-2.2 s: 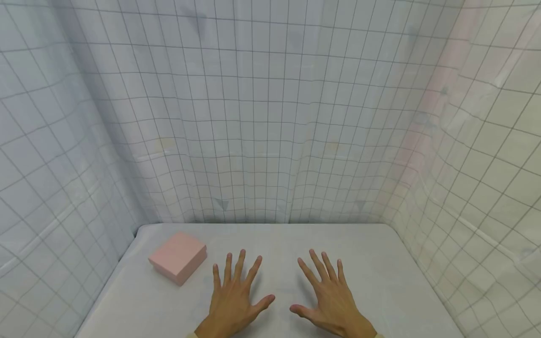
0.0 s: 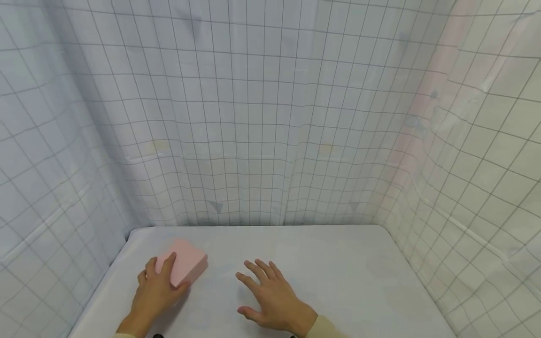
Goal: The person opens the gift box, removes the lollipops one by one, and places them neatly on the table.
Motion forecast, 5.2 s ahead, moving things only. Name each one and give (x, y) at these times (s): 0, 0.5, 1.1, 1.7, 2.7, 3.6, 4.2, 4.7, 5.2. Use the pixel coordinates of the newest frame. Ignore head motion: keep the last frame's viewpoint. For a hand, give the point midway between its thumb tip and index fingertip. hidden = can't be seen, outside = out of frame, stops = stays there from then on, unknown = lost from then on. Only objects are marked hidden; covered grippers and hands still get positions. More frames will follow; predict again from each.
pink gift box base: (183, 269) (200, 277) (223, 286) (242, 295) (271, 299) stops
pink gift box lid: (179, 262) (198, 270) (220, 279) (240, 289) (269, 291) (274, 291) (274, 291) (274, 290) (274, 285)
left hand: (172, 268) (189, 277) (212, 287) (232, 295) (258, 298) (251, 294) (251, 296) (251, 295) (250, 290)
right hand: (229, 290) (226, 290) (224, 290) (234, 292) (264, 298) (283, 291) (281, 290) (281, 290) (282, 283)

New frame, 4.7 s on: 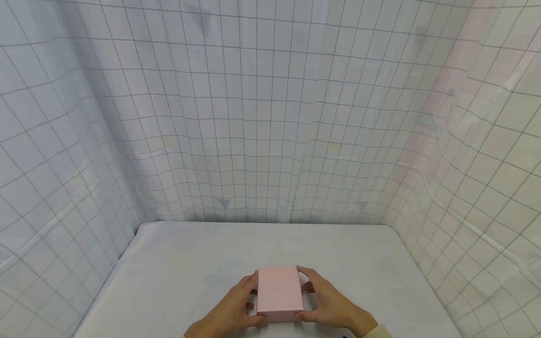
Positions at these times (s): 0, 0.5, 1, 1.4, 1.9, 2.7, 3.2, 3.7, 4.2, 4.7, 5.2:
pink gift box lid: (279, 289) (279, 284) (275, 279) (268, 272) (254, 267) (237, 251) (229, 252) (222, 258) (218, 266) (217, 269) (217, 274)
left hand: (256, 293) (255, 288) (251, 282) (243, 276) (235, 263) (217, 250) (209, 252) (201, 254) (200, 265) (198, 276) (200, 278)
right hand: (287, 289) (287, 282) (283, 276) (276, 266) (264, 262) (246, 260) (243, 263) (233, 269) (226, 282) (223, 289) (222, 289)

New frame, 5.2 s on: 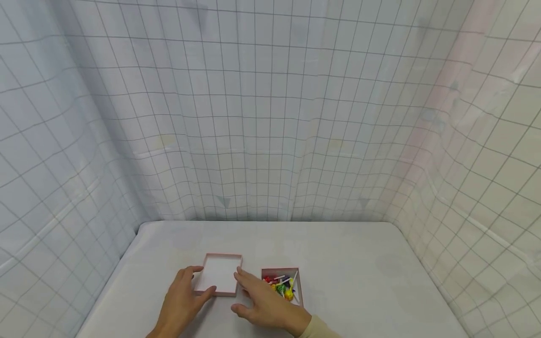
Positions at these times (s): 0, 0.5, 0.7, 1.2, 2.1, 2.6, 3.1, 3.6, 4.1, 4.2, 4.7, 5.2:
pink lollipop: (283, 304) (283, 304) (283, 304) (283, 304) (283, 304) (281, 304) (281, 301) (282, 293) (287, 282) (289, 280) (299, 270) (307, 263)
left hand: (201, 278) (222, 278) (231, 279) (250, 286) (265, 288) stops
right hand: (224, 289) (237, 281) (243, 280) (258, 286) (271, 299) (274, 304) (274, 303) (271, 296) (274, 283) (276, 280) (286, 270) (296, 264)

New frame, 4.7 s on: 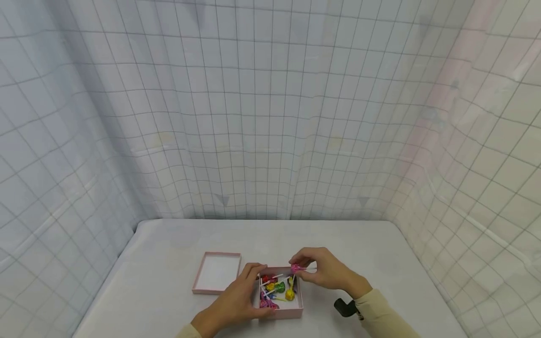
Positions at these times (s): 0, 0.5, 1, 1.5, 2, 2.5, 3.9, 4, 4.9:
pink lollipop: (298, 269) (306, 262) (310, 261) (310, 263) (309, 262) (308, 262) hidden hidden (309, 262)
right hand: (285, 269) (295, 263) (299, 261) (298, 263) (297, 263) (298, 262) (275, 273) (272, 276) (262, 303)

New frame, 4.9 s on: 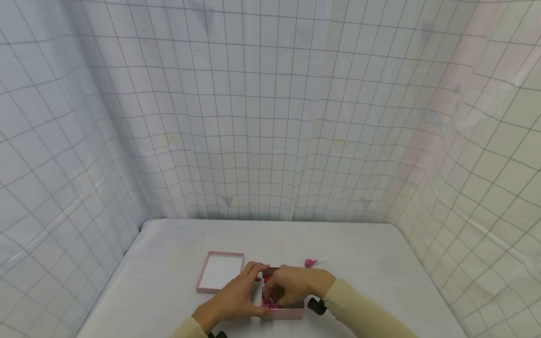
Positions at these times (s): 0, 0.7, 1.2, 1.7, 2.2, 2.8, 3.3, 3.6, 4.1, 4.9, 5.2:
pink lollipop: (272, 304) (271, 302) (274, 301) (276, 301) (277, 299) (280, 291) (286, 284) (290, 279) (298, 274) (306, 270) (308, 269)
right hand: (265, 303) (266, 305) (267, 302) (265, 294) (263, 291) (271, 293) (276, 285) (279, 281) (285, 274) (293, 271) (296, 270)

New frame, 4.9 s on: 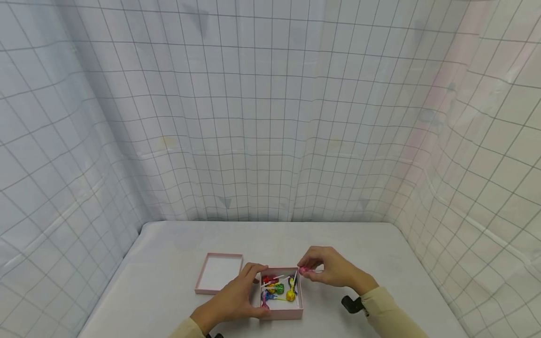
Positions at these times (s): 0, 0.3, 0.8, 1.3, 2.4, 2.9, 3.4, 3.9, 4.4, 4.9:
right hand: (292, 271) (295, 270) (298, 270) (300, 270) (300, 272) (302, 271) (301, 268) (286, 275) (273, 286) (269, 291)

